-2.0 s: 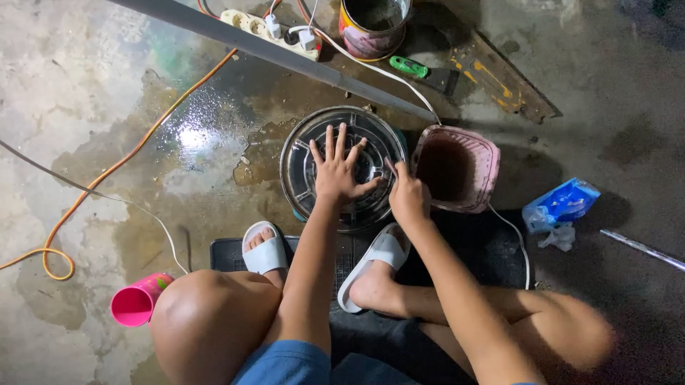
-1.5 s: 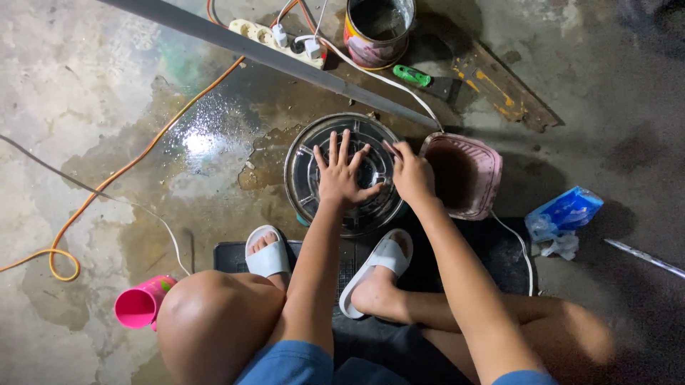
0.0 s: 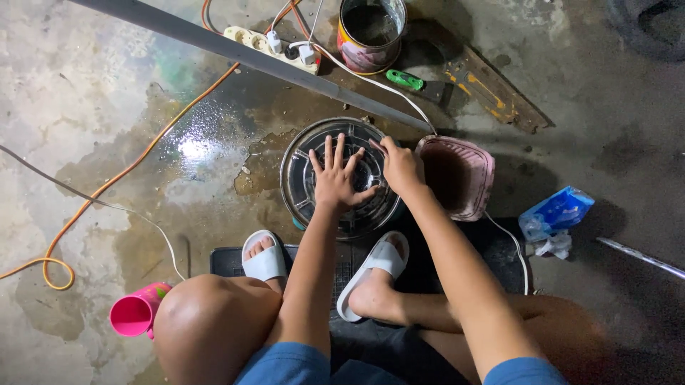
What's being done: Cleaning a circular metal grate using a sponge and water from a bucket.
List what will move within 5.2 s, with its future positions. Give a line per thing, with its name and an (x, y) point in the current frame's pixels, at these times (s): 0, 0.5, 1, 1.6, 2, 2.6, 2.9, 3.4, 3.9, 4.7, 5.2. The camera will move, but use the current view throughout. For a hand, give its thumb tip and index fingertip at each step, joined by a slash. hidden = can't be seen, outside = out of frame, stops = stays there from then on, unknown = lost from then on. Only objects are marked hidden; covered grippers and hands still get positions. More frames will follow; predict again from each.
round metal grate: (342, 179) (342, 179) (342, 176) (340, 176) (339, 176) (338, 174) (338, 174) (341, 181) (351, 179) (359, 184) (360, 177)
thin pinkish-brown sponge: (378, 147) (387, 191) (373, 140) (387, 148) (383, 165) (370, 135) (388, 180) (445, 187) (412, 195) stops
left hand: (376, 191)/(361, 150) (376, 191)/(361, 150) (376, 190)/(360, 149) (374, 189)/(359, 148) (373, 190)/(359, 148) (371, 187)/(358, 146) (372, 187)/(359, 146) (375, 198)/(360, 150) (358, 222)/(342, 169) (355, 253)/(349, 193) (339, 235)/(319, 204)
right hand: (388, 155)/(384, 148) (395, 202)/(393, 193) (383, 148)/(379, 144) (395, 155)/(390, 149) (391, 178)/(390, 168) (379, 144)/(375, 136) (392, 193)/(392, 184) (446, 188)/(448, 187) (410, 203)/(413, 195) (410, 202)/(410, 192) (408, 200)/(413, 185)

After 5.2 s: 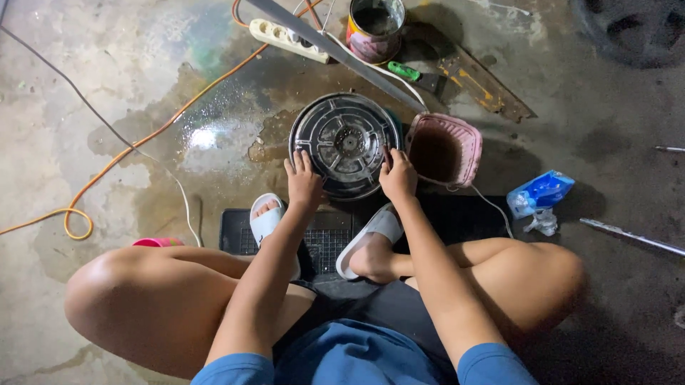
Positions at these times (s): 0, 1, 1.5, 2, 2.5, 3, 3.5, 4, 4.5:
round metal grate: (346, 147) (335, 139) (333, 146) stops
thin pinkish-brown sponge: (387, 157) (385, 155) (387, 158) (379, 171) (374, 166) (375, 169) (375, 168) (374, 172) (375, 162)
left hand: (324, 198)/(309, 168) (342, 197)/(336, 169) (361, 181)/(350, 151) (368, 171)/(378, 145) (365, 157)/(377, 137) (367, 160)/(373, 135) (369, 166)/(373, 137) stops
right hand: (385, 166)/(390, 153) (381, 154)/(386, 161) (380, 161)/(386, 161) (369, 179)/(377, 182) (368, 177)/(376, 168) (366, 185)/(377, 171) (359, 182)/(378, 165) (356, 184)/(373, 167) (361, 167)/(378, 163)

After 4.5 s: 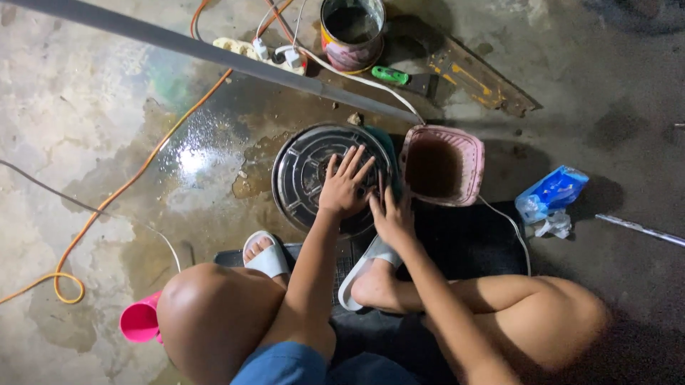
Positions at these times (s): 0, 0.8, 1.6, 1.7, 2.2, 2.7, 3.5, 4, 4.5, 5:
thin pinkish-brown sponge: (381, 185) (382, 198) (382, 191) (383, 183) (380, 200) (382, 187) (381, 197) (380, 183) (382, 197) (381, 179)
right hand: (366, 196)/(384, 184) (366, 216)/(386, 200) (367, 202)/(384, 190) (370, 194)/(386, 183) (363, 217)/(383, 203) (367, 203)/(386, 185) (367, 213)/(384, 200) (368, 196)/(385, 179) (366, 213)/(386, 197) (368, 194)/(386, 178)

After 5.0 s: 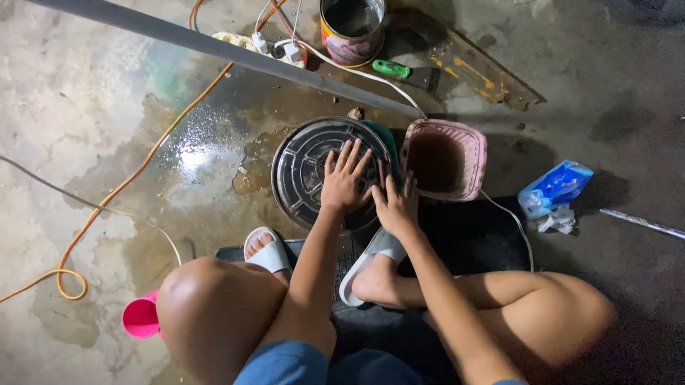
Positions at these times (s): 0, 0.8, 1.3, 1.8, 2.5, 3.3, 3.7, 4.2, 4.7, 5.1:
thin pinkish-brown sponge: (381, 173) (381, 192) (380, 184) (382, 187) (383, 187) (381, 190) (383, 183) (383, 178) (389, 192) (388, 198)
right hand: (369, 189)/(387, 173) (365, 208)/(386, 190) (363, 200)/(384, 182) (361, 200)/(385, 183) (368, 205)/(387, 186) (367, 207)/(387, 193) (370, 195)/(389, 182) (372, 192)/(390, 175) (375, 210)/(393, 197) (371, 216)/(392, 199)

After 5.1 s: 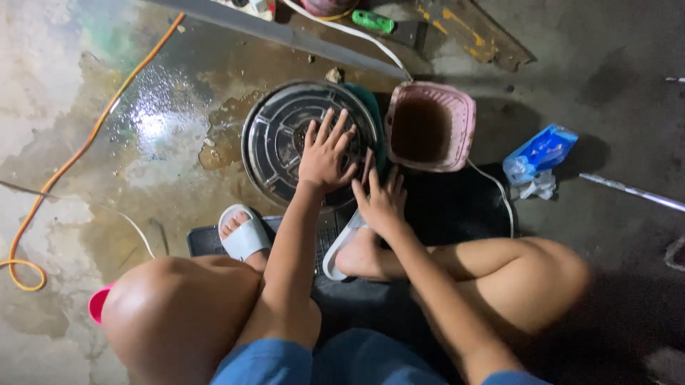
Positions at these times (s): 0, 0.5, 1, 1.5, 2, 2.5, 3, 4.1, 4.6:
thin pinkish-brown sponge: (368, 165) (361, 139) (366, 162) (361, 142) (360, 141) (360, 143) (367, 142) (361, 155) (361, 142)
left hand: (355, 164)/(352, 127) (354, 165)/(353, 129) (354, 167)/(353, 130) (355, 168)/(352, 131) (350, 163)/(349, 129) (349, 158)/(348, 131) (357, 156)/(339, 116) (354, 149)/(340, 107) (352, 149)/(338, 106)
right hand: (350, 184)/(371, 165) (352, 155)/(369, 137) (348, 178)/(370, 164) (349, 153)/(369, 139) (351, 158)/(367, 141) (360, 157)/(363, 143) (365, 157)/(371, 144) (359, 175)/(365, 161) (360, 157)/(366, 142)

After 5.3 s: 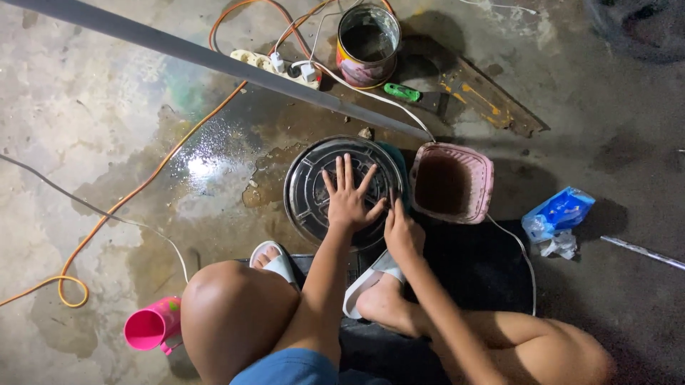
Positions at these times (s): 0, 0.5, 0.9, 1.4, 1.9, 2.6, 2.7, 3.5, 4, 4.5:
thin pinkish-brown sponge: (392, 198) (391, 195) (392, 194) (391, 205) (391, 209) (392, 205) (391, 212) (392, 210) (394, 198) (392, 192)
right hand: (390, 214)/(397, 199) (390, 210)/(396, 196) (391, 210)/(397, 197) (389, 224)/(396, 210) (388, 227)/(396, 213) (391, 223)/(397, 209) (389, 230)/(396, 218) (391, 227)/(397, 214) (394, 215)/(399, 202) (394, 209)/(399, 196)

